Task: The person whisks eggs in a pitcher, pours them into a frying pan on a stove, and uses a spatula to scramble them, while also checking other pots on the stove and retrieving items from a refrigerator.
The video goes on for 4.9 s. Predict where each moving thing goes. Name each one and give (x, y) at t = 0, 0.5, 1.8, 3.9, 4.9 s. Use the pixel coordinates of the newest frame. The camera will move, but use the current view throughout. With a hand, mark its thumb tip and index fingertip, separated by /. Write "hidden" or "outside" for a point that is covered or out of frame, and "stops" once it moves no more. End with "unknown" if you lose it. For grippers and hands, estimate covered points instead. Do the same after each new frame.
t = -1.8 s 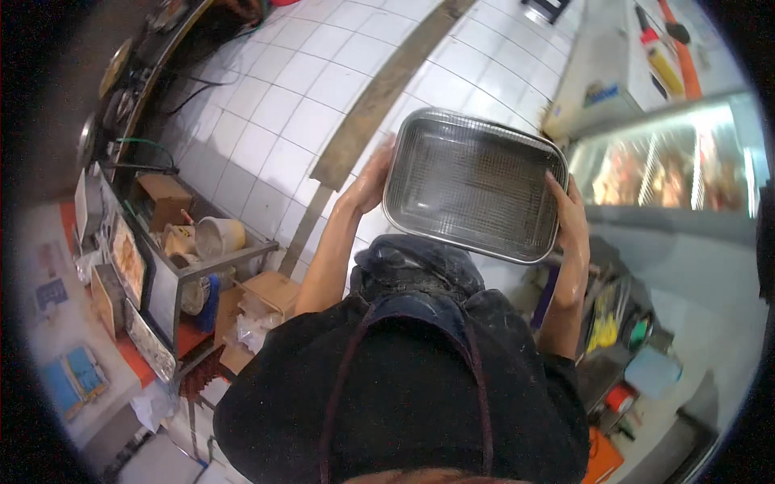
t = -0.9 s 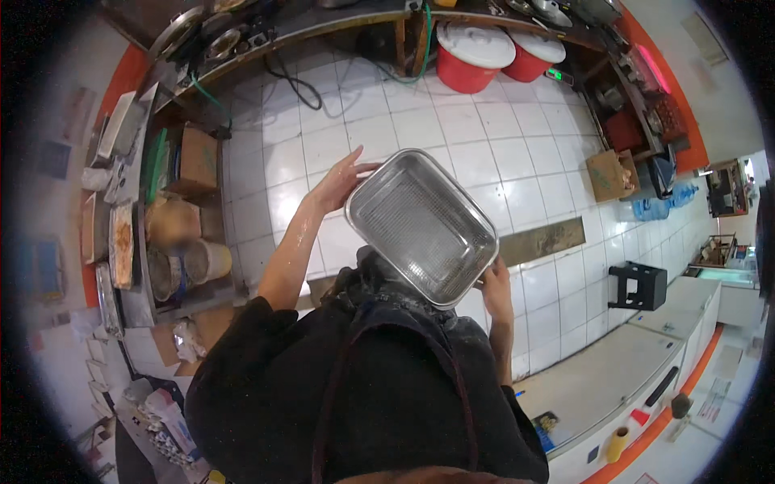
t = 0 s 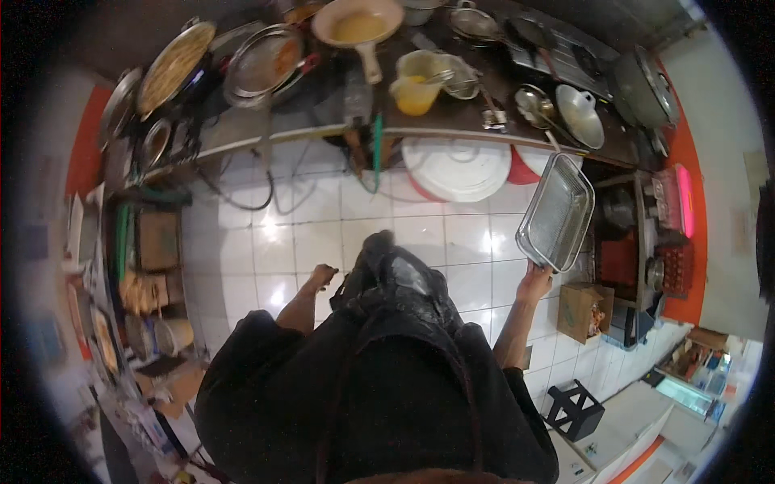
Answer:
rectangular steel tray with perforated insert: (556, 212) (618, 166) (593, 95) stops
metal balloon whisk: (430, 79) (430, 79) (430, 79) (425, 54) (429, 66)
left hand: (337, 268)/(332, 272) (338, 152)/(329, 155) (379, 99)/(371, 105) (410, 96)/(401, 98) (410, 97)/(401, 99)
right hand: (550, 260)/(548, 252) (612, 193)/(610, 194) (419, 71)/(419, 66) (460, 40)/(460, 44) (448, 57)/(450, 61)

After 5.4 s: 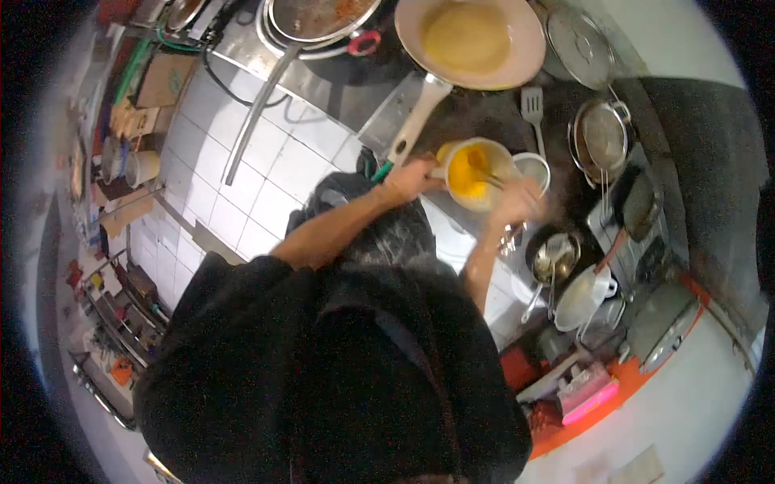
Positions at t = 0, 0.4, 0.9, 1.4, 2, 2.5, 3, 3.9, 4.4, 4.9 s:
translucent plastic pitcher: (475, 173) (473, 175) (480, 177) (485, 181) (485, 182) (481, 182) (477, 180) (492, 191) (473, 180) (473, 180)
metal balloon whisk: (494, 180) (488, 186) (507, 185) (500, 194) (490, 203) (489, 199) (514, 194) (515, 204) (489, 185) (489, 191)
left hand: (440, 184)/(439, 170) (443, 193)/(443, 176) (443, 190)/(444, 171) (453, 189)/(448, 171) (446, 184)/(447, 167) (444, 183)/(445, 163) (440, 187)/(439, 169) (455, 195)/(449, 177) (362, 157)/(356, 154) (371, 166)/(356, 158)
right hand: (513, 180)/(513, 187) (513, 178)/(507, 178) (541, 194)/(537, 202) (520, 188)/(519, 187) (513, 195)/(510, 197) (528, 215)/(530, 210) (532, 190)/(537, 190) (504, 197)/(506, 196) (532, 172)/(531, 190) (525, 185)/(524, 200)

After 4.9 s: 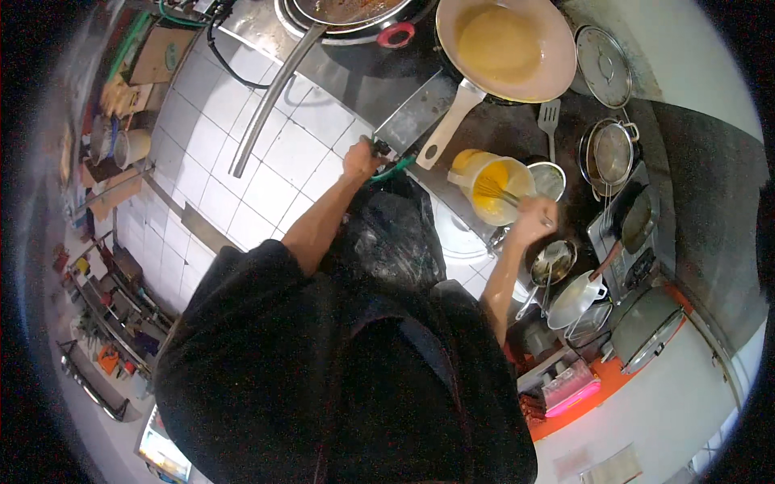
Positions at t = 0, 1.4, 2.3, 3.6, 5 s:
translucent plastic pitcher: (496, 188) (533, 207) (455, 16) (454, 4) outside
metal balloon whisk: (509, 198) (606, 254) (583, 26) (601, 39) (642, 62)
left hand: (385, 159)/(369, 149) (499, 198)/(480, 188) outside (520, 7)/outside (562, 1)/outside
right hand: (543, 197)/(541, 211) (676, 273)/(658, 292) (651, 10)/(648, 31) (670, 38)/(664, 53) (715, 112)/(708, 122)

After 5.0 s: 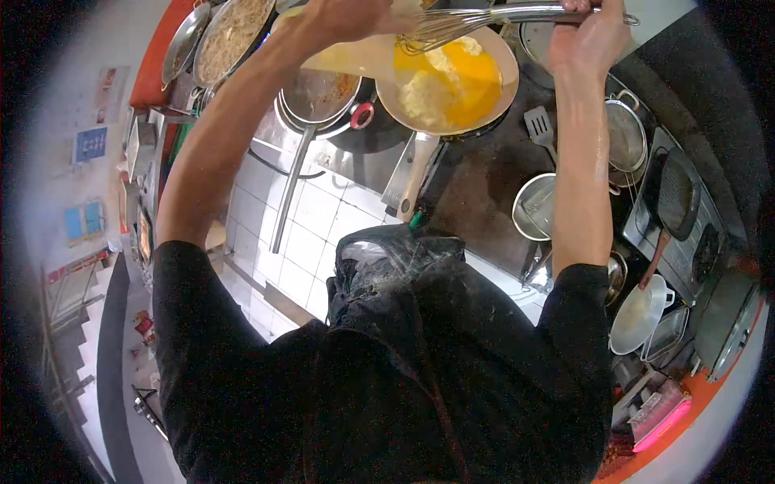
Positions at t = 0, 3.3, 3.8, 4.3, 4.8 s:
translucent plastic pitcher: (351, 51) (357, 6) (361, 12) (359, 40) (404, 196)
metal balloon whisk: (490, 17) hidden outside (438, 34) (422, 142)
left hand: (409, 26)/(364, 12) outside outside (330, 17)/(317, 38) (341, 192)/(357, 188)

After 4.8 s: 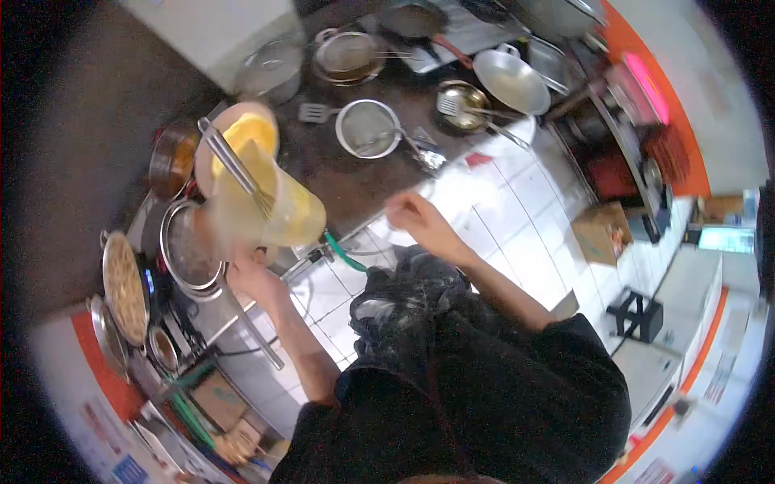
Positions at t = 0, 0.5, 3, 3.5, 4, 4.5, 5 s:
translucent plastic pitcher: (266, 203) (528, 189) hidden hidden hidden hidden hidden
metal balloon whisk: (237, 167) (535, 176) hidden hidden hidden hidden hidden
small mesh strainer with brown handle: (372, 129) (372, 129) (372, 129) (372, 129) (371, 131) (407, 98) (410, 92)
left hand: (235, 239)/(245, 233) (508, 194)/(508, 211) unknown
right hand: (394, 219)/(394, 208) (538, 315)/(538, 317) (662, 56)/(649, 40) (460, 171)/(454, 166) (420, 162)/(423, 162) (440, 134)/(443, 123) (405, 156)/(404, 144)

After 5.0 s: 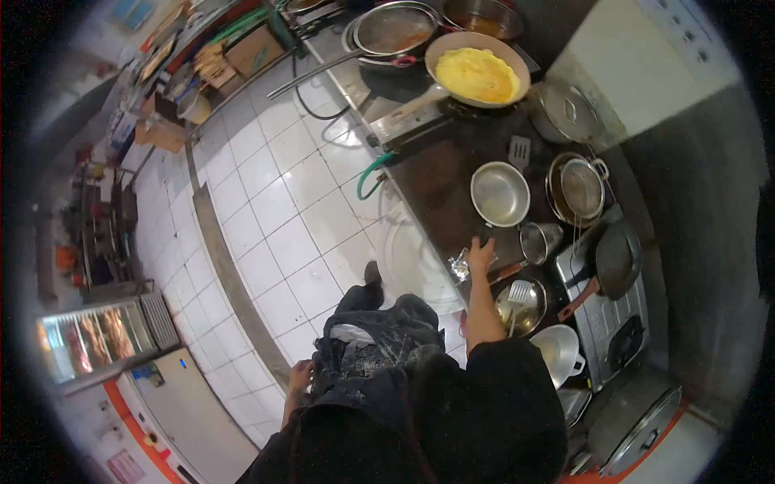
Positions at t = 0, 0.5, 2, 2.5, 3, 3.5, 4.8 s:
small steel saucepan with black handle: (499, 194) (394, 217) (86, 202) (55, 245) (71, 262) (73, 240) hidden
left hand: (313, 363)/(313, 361) (284, 338)/(284, 335) (150, 282)/(154, 284) (146, 273)/(148, 273) (118, 276)/(121, 276) (108, 245)/(111, 245) (133, 250)/(139, 250)
right hand: (468, 237)/(481, 238) (399, 274)/(406, 275) (94, 204)/(96, 203) (65, 241)/(64, 239) (77, 252)/(76, 251) (77, 232)/(78, 232) (115, 266)/(118, 267)

